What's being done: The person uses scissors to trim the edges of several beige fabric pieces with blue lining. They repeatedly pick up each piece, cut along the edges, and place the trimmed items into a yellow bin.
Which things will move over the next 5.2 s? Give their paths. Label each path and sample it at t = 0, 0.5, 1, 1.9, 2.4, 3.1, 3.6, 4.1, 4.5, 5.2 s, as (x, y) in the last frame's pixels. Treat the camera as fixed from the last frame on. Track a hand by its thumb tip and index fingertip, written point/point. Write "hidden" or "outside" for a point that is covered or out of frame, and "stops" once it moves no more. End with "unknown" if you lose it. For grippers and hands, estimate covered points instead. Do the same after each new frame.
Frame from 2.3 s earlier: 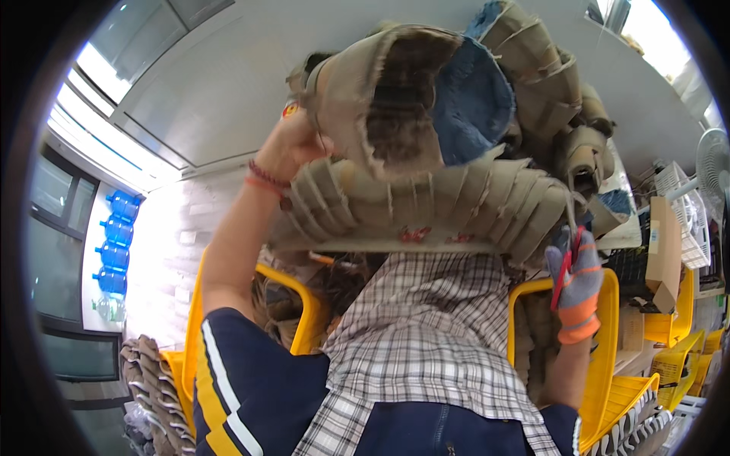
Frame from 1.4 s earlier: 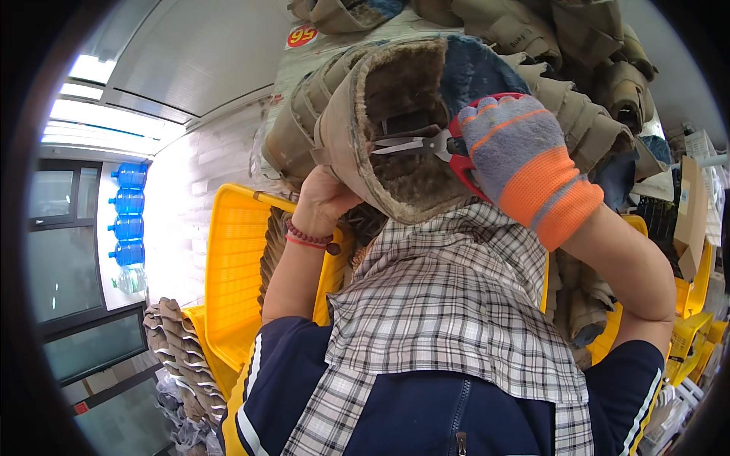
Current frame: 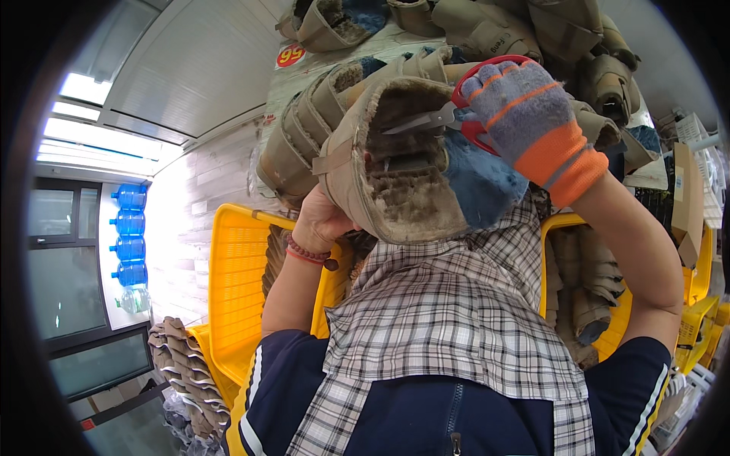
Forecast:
red-handled scissors: (447, 116) (492, 107) (634, 250) (608, 206) (637, 189) hidden hidden hidden hidden hidden
beige boot upper with blue lining: (416, 160) (421, 160) (591, 247) (604, 179) (607, 185) (600, 152) (577, 111) (567, 90) (522, 73) (477, 119)
long nested stack of beige boot uppers: (342, 103) (342, 103) (342, 103) (481, 95) (464, 102) (407, 102) (396, 74) (392, 85) (364, 101) (353, 133)
left hand: (351, 191)/(369, 153) (346, 167)/(374, 158) (514, 185)/(539, 172) (577, 158)/(589, 118) (590, 167)/(597, 124) (256, 177)/(270, 167) (258, 137)/(273, 118) (245, 145)/(259, 126) (213, 153)/(233, 137) (247, 208)/(258, 178)
right hand: (485, 115)/(476, 86) (518, 116)/(524, 90) (597, 246)/(617, 224) (641, 190)/(620, 180) (651, 173)/(652, 178) (580, 127)/(574, 112) (574, 120)/(565, 108) (568, 128)/(555, 101) (539, 113)/(520, 85) (550, 101)/(544, 87)

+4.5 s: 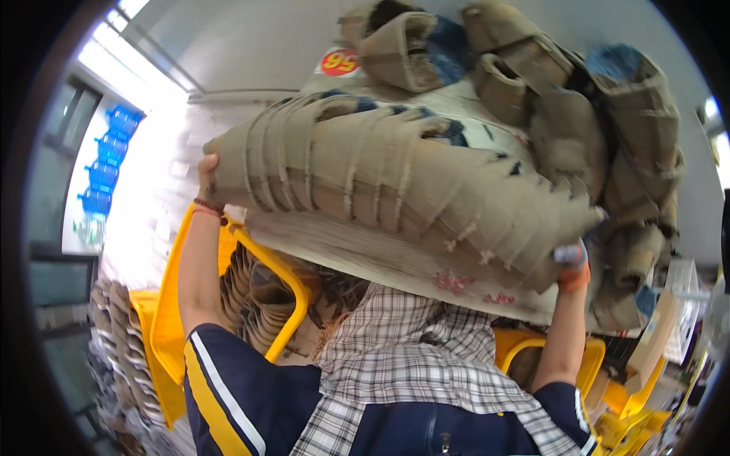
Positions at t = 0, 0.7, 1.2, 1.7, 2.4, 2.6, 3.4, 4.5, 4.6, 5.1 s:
red-handled scissors: hidden hidden hidden hidden (615, 339) (615, 339) hidden (467, 302) stops
beige boot upper with blue lining: (576, 234) (521, 320) (254, 211) (242, 240) hidden hidden hidden hidden hidden hidden
long nested stack of beige boot uppers: (399, 171) (372, 215) (195, 300) (217, 297) (227, 298) stops
beige boot upper with blue lining: (413, 51) (413, 51) (413, 51) (413, 51) (413, 51) (413, 51) (439, 229) (407, 279) (410, 279) (416, 276)
left hand: (211, 150)/(240, 135) (233, 245)/(252, 210) (164, 389)/(161, 366) (199, 362)/(199, 365) (240, 197)/(230, 179) (363, 128)/(388, 111) (366, 249)/(368, 250) (348, 227)/(363, 231) (348, 227)/(363, 231) (356, 224)/(369, 228)
right hand: (562, 251)/(557, 210) (580, 251)/(581, 231) (242, 237)/(235, 231) (256, 259)/(262, 241) (453, 283)/(457, 271) (550, 312)/(558, 307) (612, 308)/(613, 310) (471, 314)/(483, 303) stops

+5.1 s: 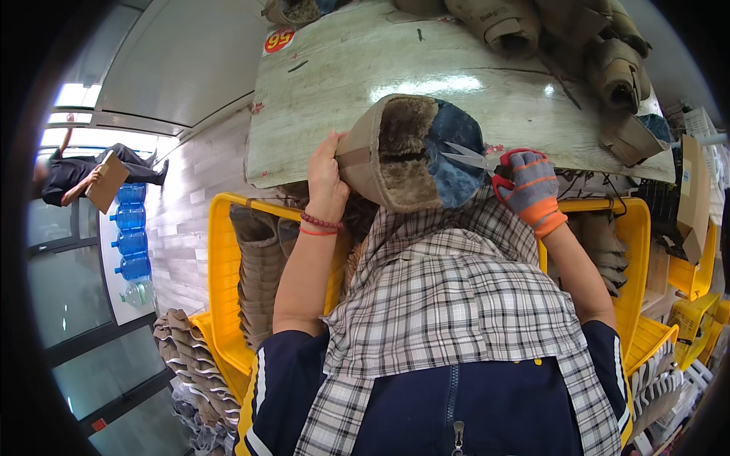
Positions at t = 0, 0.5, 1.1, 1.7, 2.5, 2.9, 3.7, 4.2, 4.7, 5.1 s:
red-handled scissors: (490, 164) (490, 151) (486, 154) (482, 147) (483, 140) (493, 157) (489, 163) (484, 160) (479, 179) (475, 182)
left hand: (331, 133)/(347, 132) (329, 132)/(346, 133) (331, 131)/(347, 132) (345, 130)/(356, 129) (340, 127)/(350, 123) (336, 127)/(346, 123) (342, 127)/(349, 125) (340, 128)/(348, 127) (333, 138)/(341, 135) (333, 139)/(342, 135)
right hand: (500, 179)/(509, 162) (498, 169)/(508, 148) (500, 165)/(506, 148) (482, 163)/(488, 144) (497, 148)/(501, 132) (505, 170)/(509, 153) (503, 172)/(506, 157) (498, 171)/(503, 158) (487, 194)/(496, 179) (485, 194)/(493, 182)

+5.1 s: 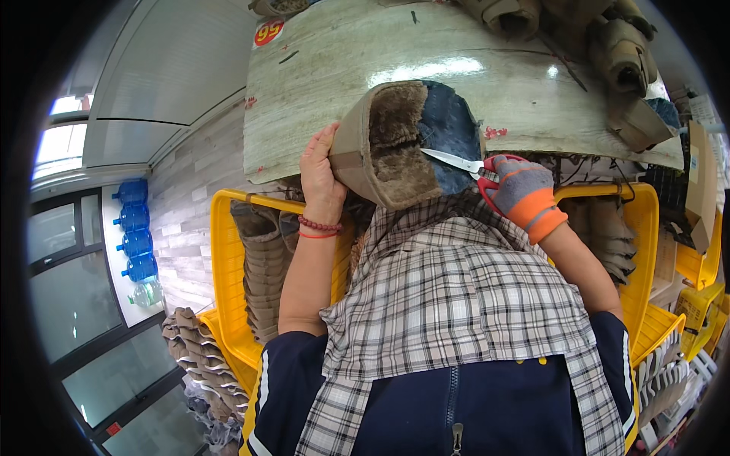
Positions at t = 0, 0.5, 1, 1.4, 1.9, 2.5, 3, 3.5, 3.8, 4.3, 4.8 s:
red-handled scissors: (476, 168) (466, 146) (411, 147) (406, 162) (396, 164) (504, 129) (673, 159) (594, 163) (523, 168) (432, 184) (430, 191)
beige boot upper with blue lining: (405, 144) (398, 141) (395, 138) (394, 141) (391, 141) (376, 120) (334, 86) stops
beige boot upper with blue lining: (643, 123) (643, 123) (643, 123) (643, 123) (643, 123) (643, 123) (643, 123) (558, 140) (428, 163) (403, 184) (405, 185)
left hand: (325, 129)/(334, 125) (314, 138)/(326, 144) (333, 182)/(351, 176) (332, 188)/(342, 180) (332, 189)/(337, 179) (306, 160)/(320, 151) (297, 145)/(299, 131) (459, 157)/(479, 161) (350, 179)/(373, 167) (338, 203)/(355, 188) (339, 203)/(357, 189)
right hand: (487, 180)/(494, 167) (474, 164)/(482, 144) (430, 167)/(433, 143) (430, 170)/(434, 148) (423, 173)/(427, 155) (504, 145)/(520, 127) (657, 147)/(668, 153) (573, 171)/(591, 162) (500, 184)/(503, 167) (454, 188)/(455, 170) (454, 198)/(458, 182)

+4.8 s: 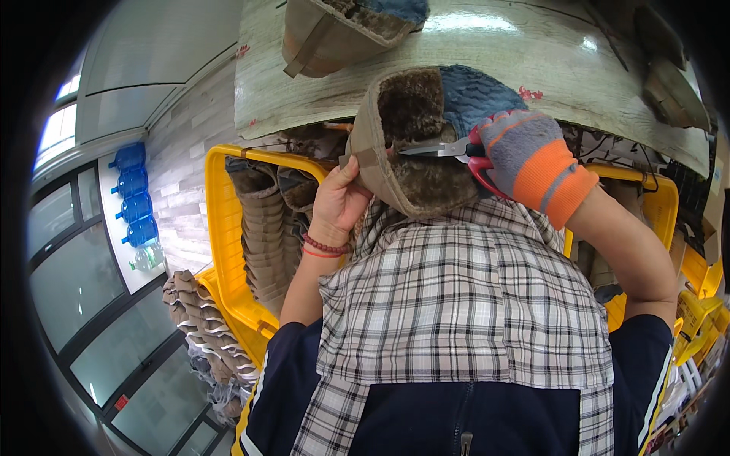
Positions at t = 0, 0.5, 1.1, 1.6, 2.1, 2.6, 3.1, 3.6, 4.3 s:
red-handled scissors: (459, 148) (466, 151) (459, 149) (460, 153) (456, 146) (468, 116) (518, 9) outside (686, 102)
beige boot upper with blue lining: (351, 32) (351, 32) (351, 32) (351, 32) (351, 32) (351, 32) (351, 32) (366, 20) (329, 19)
beige boot upper with blue lining: (428, 139) (431, 140) (431, 142) (433, 136) (434, 136) (430, 134) (527, 15) outside (404, 9)
beige boot upper with blue lining: (675, 97) (675, 97) (675, 97) (675, 97) (675, 97) (675, 97) (675, 97) (675, 97) (683, 115)
left hand: (349, 156)/(371, 140) (352, 155)/(372, 139) (353, 155)/(371, 138) (352, 151)/(371, 133) (352, 152)/(371, 134) (348, 156)/(366, 136) (286, 73)/(292, 64) (345, 29)/(353, 12) (293, 54)/(278, 51)
right hand: (487, 160)/(492, 142) (492, 164)/(497, 147) (494, 160)/(499, 146) (479, 167)/(487, 143) (479, 164)/(486, 141) (473, 144)/(496, 119) (475, 11)/outside outside (681, 110)/(692, 111)

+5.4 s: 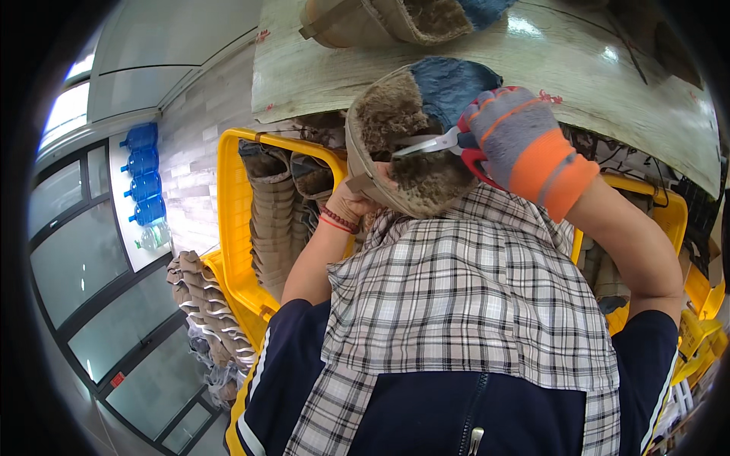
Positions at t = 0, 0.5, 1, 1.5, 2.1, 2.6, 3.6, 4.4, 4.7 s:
red-handled scissors: (449, 140) (445, 151) (504, 153) (503, 121) (670, 134) (671, 176) (451, 3) hidden (703, 118)
beige boot upper with blue lining: (342, 23) (342, 23) (342, 23) (342, 23) (342, 23) (342, 23) (334, 18) outside outside
beige boot upper with blue lining: (428, 18) (428, 18) (428, 18) (428, 18) (428, 18) (428, 18) (389, 12) outside outside
beige boot upper with blue lining: (420, 135) (426, 137) (445, 148) (513, 95) (598, 120) (607, 123) outside stops
beige boot upper with blue lining: hidden hidden hidden hidden hidden hidden hidden (682, 77) (691, 163)
left hand: (388, 180)/(376, 177) (394, 183)/(384, 176) (391, 179)/(398, 171) (438, 127)/(456, 111) (593, 145)/(567, 91) (569, 124)/(559, 75) (313, 8)/(321, 3) (509, 11)/(515, 5) (599, 66)/(601, 47)
right hand: (484, 145)/(481, 127) (481, 151)/(475, 136) (519, 173)/(529, 147) (480, 164)/(504, 133) (642, 153)/(612, 115) (656, 151)/(641, 114) outside unknown

